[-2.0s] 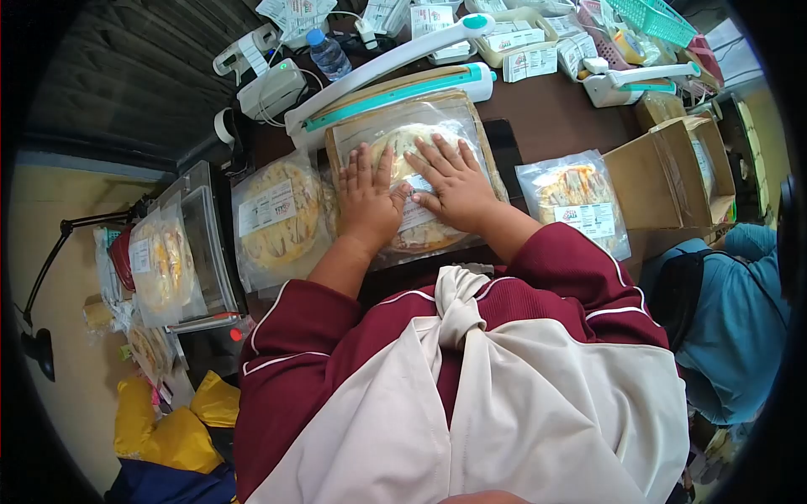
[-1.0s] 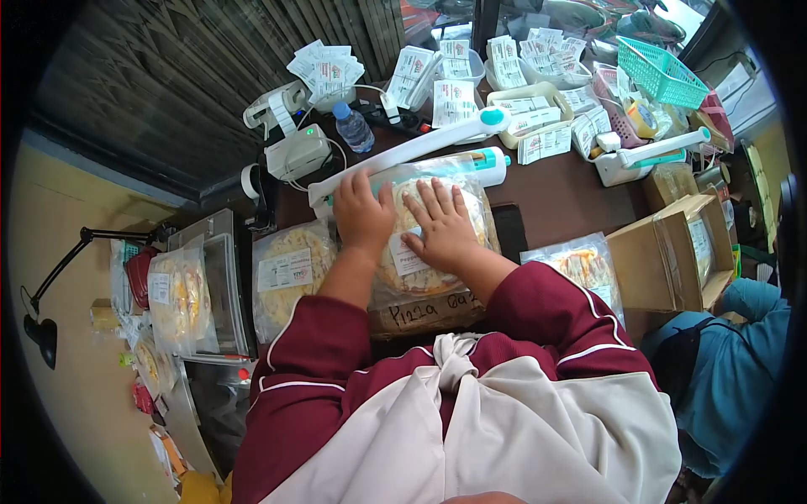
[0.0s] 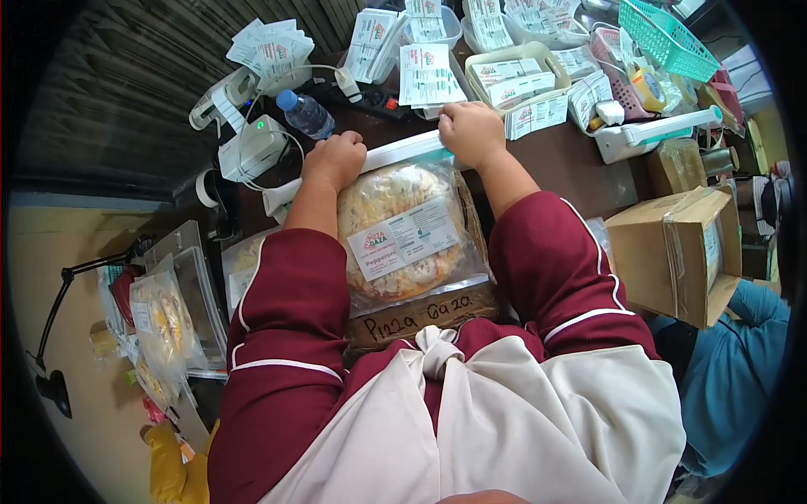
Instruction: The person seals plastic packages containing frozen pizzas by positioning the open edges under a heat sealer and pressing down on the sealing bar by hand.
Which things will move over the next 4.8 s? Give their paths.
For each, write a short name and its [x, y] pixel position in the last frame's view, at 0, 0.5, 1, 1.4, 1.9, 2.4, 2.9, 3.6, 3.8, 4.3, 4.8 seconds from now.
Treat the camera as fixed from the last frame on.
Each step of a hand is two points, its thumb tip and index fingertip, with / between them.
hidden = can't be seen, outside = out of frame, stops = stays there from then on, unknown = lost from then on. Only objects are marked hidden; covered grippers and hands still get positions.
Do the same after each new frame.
bagged frozen pizza: [402, 232] [402, 232] [402, 232] [402, 232] [402, 232] [402, 232] [402, 232] [481, 270] [551, 274] [566, 264] [578, 257]
bagged frozen pizza: [245, 266] [245, 266] [245, 266] [245, 266] [245, 266] [245, 266] [245, 266] [245, 266] [245, 266] [245, 266] [274, 299]
white and teal heat sealer: [388, 152] [387, 154] [386, 155] [387, 154] [387, 154] [387, 155] [377, 135] [367, 135] stops
left hand: [355, 145]/[356, 139] [356, 146]/[359, 137] [366, 138]/[362, 137] [367, 139]/[363, 138] [367, 140]/[362, 138] [365, 140]/[361, 140] [315, 172]/[293, 156] [440, 307]/[431, 283] [505, 351]/[484, 297] [329, 333]/[333, 310] [294, 334]/[298, 333]

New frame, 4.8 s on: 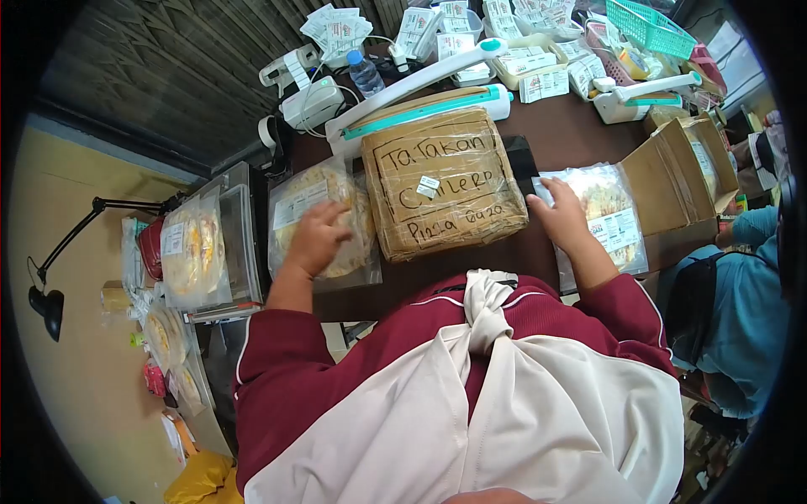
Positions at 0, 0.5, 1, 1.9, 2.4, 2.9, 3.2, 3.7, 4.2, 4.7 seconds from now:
bagged frozen pizza: [318, 223] [373, 226] [414, 211] [442, 165] [437, 156] [443, 163] stops
white and teal heat sealer: [414, 84] [414, 84] [414, 84] [414, 84] [423, 88] [427, 101] stops
left hand: [339, 235]/[343, 233] [246, 180]/[255, 180] [333, 163]/[338, 169] [421, 154]/[396, 127] [397, 78]/[390, 89] [401, 93]/[397, 94] stops
right hand: [529, 201]/[543, 176] [454, 273]/[431, 186] [490, 168]/[481, 172] [425, 170]/[425, 124] [414, 154]/[413, 111] [464, 75]/[464, 69] [476, 74]/[477, 79] stops

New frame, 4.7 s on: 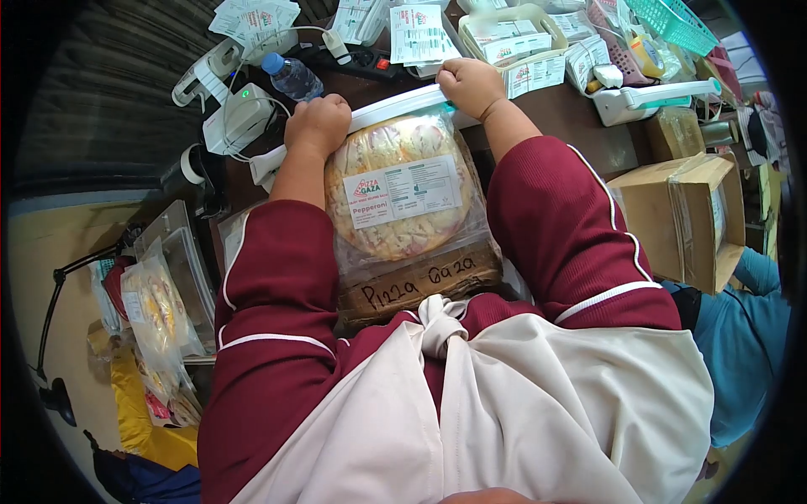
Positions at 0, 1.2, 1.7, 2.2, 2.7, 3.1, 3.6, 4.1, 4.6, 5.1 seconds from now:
bagged frozen pizza: [402, 188] [555, 234] [572, 240] [577, 241] [583, 234] stops
bagged frozen pizza: [231, 234] [231, 234] [231, 234] [272, 268] [257, 319] [363, 301] [371, 283] [402, 231] [407, 195] [395, 180]
white and teal heat sealer: [380, 111] [354, 96] [354, 96] [354, 96] [354, 96] [354, 96] [354, 96] [354, 96] [354, 96] [364, 97]
left hand: [339, 103]/[338, 106] [502, 324]/[501, 278] [329, 315]/[331, 300] [312, 317]/[314, 314] [171, 419]/[174, 414] [285, 308]/[284, 317] [275, 275]/[279, 278] [383, 251]/[356, 218] [361, 191]/[324, 166] [316, 97]/[310, 109]
right hand: [442, 72]/[442, 74] [621, 247]/[644, 214] [578, 262]/[603, 235] [563, 256]/[576, 230] [411, 421]/[370, 381] [437, 365]/[417, 295] [447, 284]/[437, 276] [391, 274]/[384, 227] [378, 229]/[378, 172] [363, 204]/[358, 150]

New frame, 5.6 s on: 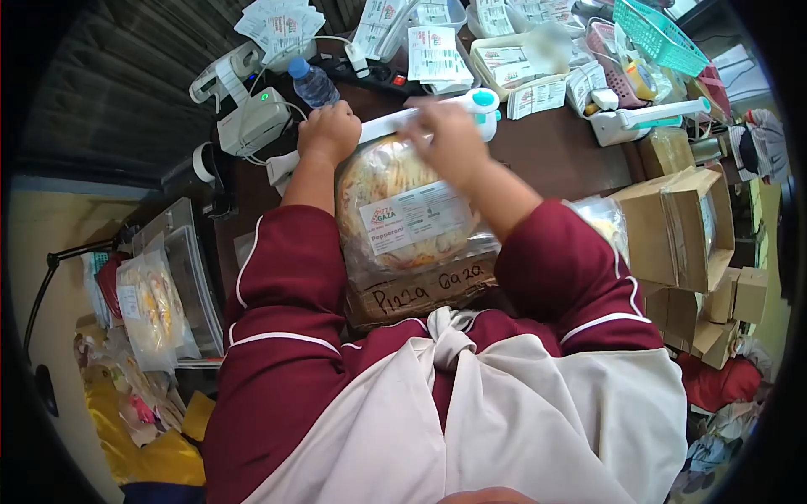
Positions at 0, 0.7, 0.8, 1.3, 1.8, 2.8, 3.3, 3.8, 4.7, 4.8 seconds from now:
bagged frozen pizza: [406, 205] [406, 205] [406, 205] [406, 205] [406, 205] [401, 200] [532, 246] [577, 257] [588, 260] [588, 260]
bagged frozen pizza: [245, 249] [245, 249] [245, 249] [245, 249] [245, 249] [245, 249] [245, 249] [245, 249] [278, 309] [269, 317]
white and teal heat sealer: [382, 126] [397, 121] [396, 122] [396, 122] [395, 123] [375, 108] stops
left hand: [346, 117]/[342, 117] [350, 118]/[353, 114] [350, 118]/[353, 114] [349, 118]/[350, 108] [349, 118]/[350, 106] [347, 224]/[322, 214] [492, 318]/[494, 285] [417, 329]/[418, 309] [314, 319]/[317, 318] [287, 312]/[286, 311]
right hand: [404, 131]/[409, 112] [463, 90]/[461, 94] [462, 90]/[461, 93] [463, 91]/[462, 96] [464, 90]/[461, 95] [454, 209]/[460, 216] [607, 257]/[606, 244] [576, 292]/[595, 263] [477, 322]/[481, 302] [453, 334]/[455, 312]

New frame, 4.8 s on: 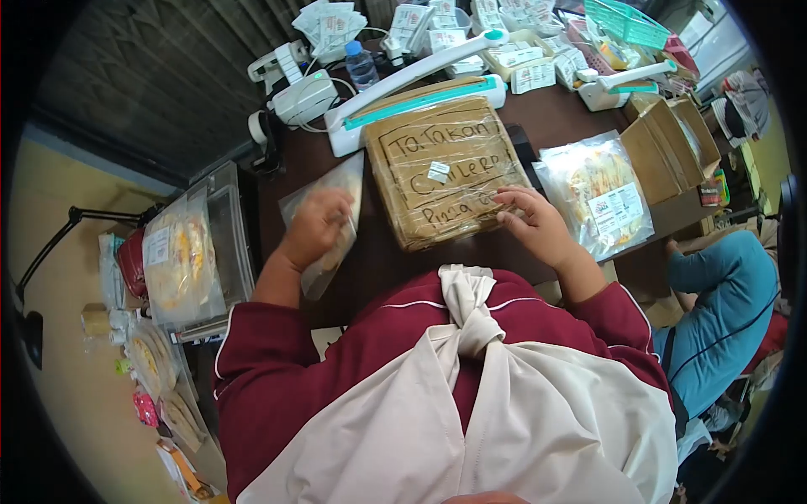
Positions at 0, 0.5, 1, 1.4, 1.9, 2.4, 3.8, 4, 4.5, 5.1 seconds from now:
bagged frozen pizza: [325, 222] [385, 198] [422, 198] [447, 180] [445, 170] [446, 156] [443, 138] stops
white and teal heat sealer: [411, 73] [411, 73] [411, 73] [411, 73] [411, 73] [411, 73] [424, 95] stops
left hand: [344, 219]/[344, 214] [293, 178]/[272, 183] [335, 191]/[323, 201] [400, 151]/[377, 116] [436, 154]/[415, 125] [422, 124]/[394, 107] [400, 84]/[394, 88] stops
right hand: [502, 219]/[500, 201] [447, 203]/[441, 190] [509, 157]/[499, 160] [467, 131]/[479, 107] [438, 170]/[437, 134] [427, 142]/[423, 112] [476, 67]/[478, 74] stops

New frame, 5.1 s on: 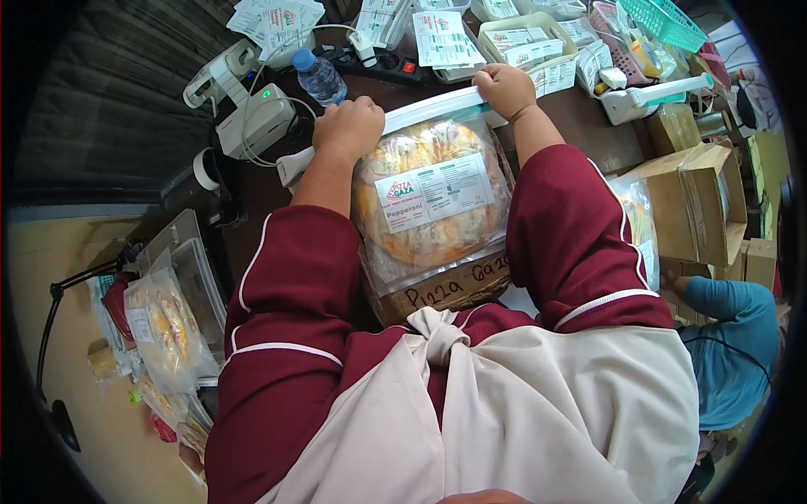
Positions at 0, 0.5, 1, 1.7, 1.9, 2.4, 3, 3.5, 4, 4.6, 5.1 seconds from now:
bagged frozen pizza: [430, 193] [430, 193] [416, 206] [631, 278] [637, 268] [623, 260] [622, 250] stops
bagged frozen pizza: [164, 328] [164, 328] [164, 328] [164, 328] [164, 328] [164, 328] [161, 336] [130, 367] [430, 324] [435, 243] [440, 202]
white and teal heat sealer: [407, 115] [412, 112] [390, 94] stops
left hand: [370, 108]/[365, 110] [377, 106]/[366, 107] [356, 215]/[332, 207] [574, 330]/[553, 293] [571, 326]/[561, 311] [347, 331]/[355, 321] [183, 376]/[185, 366] [112, 405]/[112, 397] [305, 350]/[313, 353] [424, 253]/[412, 209] [401, 200]/[369, 162]
right hand: [478, 76]/[476, 81] [495, 56]/[514, 50] [460, 205]/[465, 208] [638, 290]/[656, 245] [608, 294]/[625, 255] [607, 277]/[620, 240] [539, 293]/[542, 261] [507, 339]/[498, 313] [539, 299]/[524, 292] [429, 258]/[433, 210] [417, 207]/[423, 156]

